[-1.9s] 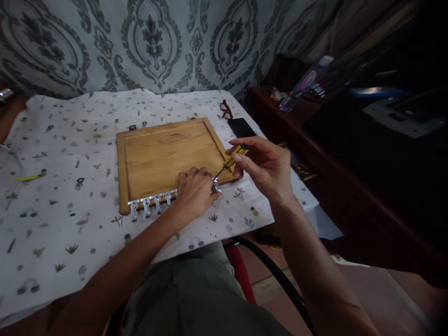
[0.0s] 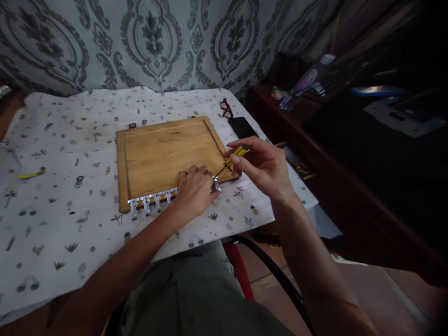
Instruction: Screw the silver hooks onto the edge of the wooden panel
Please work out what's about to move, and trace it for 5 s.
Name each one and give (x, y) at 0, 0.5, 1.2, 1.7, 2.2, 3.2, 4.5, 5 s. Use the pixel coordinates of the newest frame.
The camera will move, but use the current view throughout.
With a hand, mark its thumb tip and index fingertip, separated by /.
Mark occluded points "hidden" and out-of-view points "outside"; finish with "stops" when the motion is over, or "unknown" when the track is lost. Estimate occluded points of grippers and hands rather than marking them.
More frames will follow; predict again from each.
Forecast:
right hand: (228, 158)/(228, 149) (226, 163)/(228, 146) (224, 163)/(226, 144) (221, 165)/(232, 157) (220, 166)/(232, 161) (229, 161)/(226, 145) (226, 160)/(224, 147) (218, 163)/(234, 159)

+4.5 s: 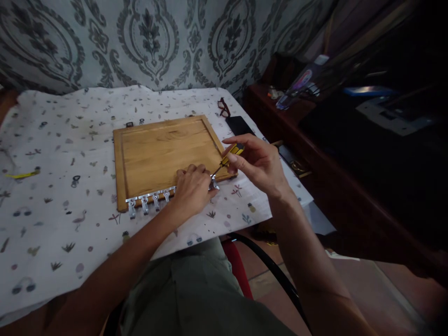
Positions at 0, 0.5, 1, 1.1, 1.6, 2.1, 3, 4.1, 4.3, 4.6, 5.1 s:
right hand: (224, 157)/(222, 145) (216, 161)/(232, 157) (219, 164)/(220, 154) (217, 165)/(226, 158) (222, 162)/(219, 150) (219, 165)/(224, 155) (227, 154)/(222, 145) (222, 156)/(234, 154) (222, 157)/(232, 152) (226, 156)/(222, 145) (222, 160)/(226, 147)

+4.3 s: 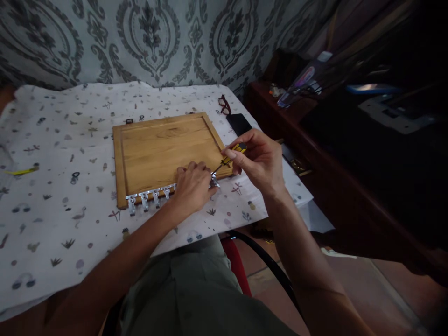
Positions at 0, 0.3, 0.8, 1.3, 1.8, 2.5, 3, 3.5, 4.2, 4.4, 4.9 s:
right hand: (223, 154)/(233, 149) (227, 153)/(224, 142) (224, 156)/(227, 144) (221, 156)/(234, 151) (225, 154)/(224, 146) (226, 155)/(227, 149) (232, 150)/(224, 140) (226, 154)/(229, 145) (226, 154)/(224, 141) (229, 151)/(222, 141) (224, 154)/(230, 148)

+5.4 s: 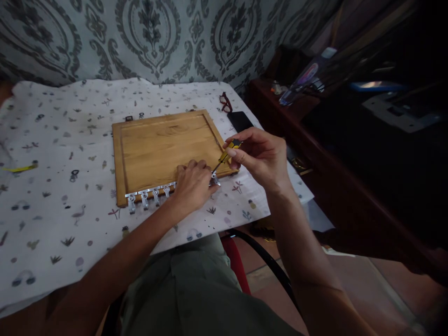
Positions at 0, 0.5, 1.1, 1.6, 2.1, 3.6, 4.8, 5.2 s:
right hand: (222, 154)/(229, 145) (226, 150)/(224, 137) (222, 153)/(232, 143) (224, 151)/(229, 143) (229, 151)/(228, 139) (223, 150)/(219, 140) (220, 154)/(226, 148) (222, 154)/(222, 146)

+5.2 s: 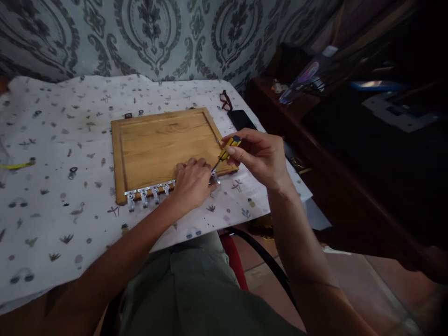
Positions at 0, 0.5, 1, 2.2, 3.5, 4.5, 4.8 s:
yellow and black screwdriver: (225, 153) (225, 154) (226, 153) (232, 145) (230, 152) (236, 150) (235, 150)
right hand: (222, 151)/(222, 144) (219, 153)/(222, 146) (221, 152)/(226, 148) (227, 139)/(236, 138) (222, 149)/(230, 145) (230, 145)/(238, 144) (228, 146)/(236, 145)

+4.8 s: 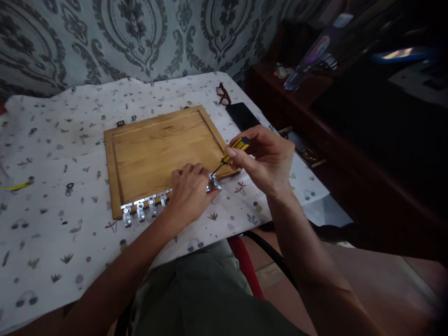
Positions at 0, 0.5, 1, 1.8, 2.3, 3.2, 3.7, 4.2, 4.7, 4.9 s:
right hand: (220, 154)/(231, 150) (225, 155)/(226, 148) (222, 157)/(226, 145) (219, 158)/(220, 151) (209, 157)/(219, 154) (217, 151)/(228, 150) (216, 154)/(225, 151) (215, 158)/(223, 155) (209, 154)/(223, 156) (208, 153)/(222, 154)

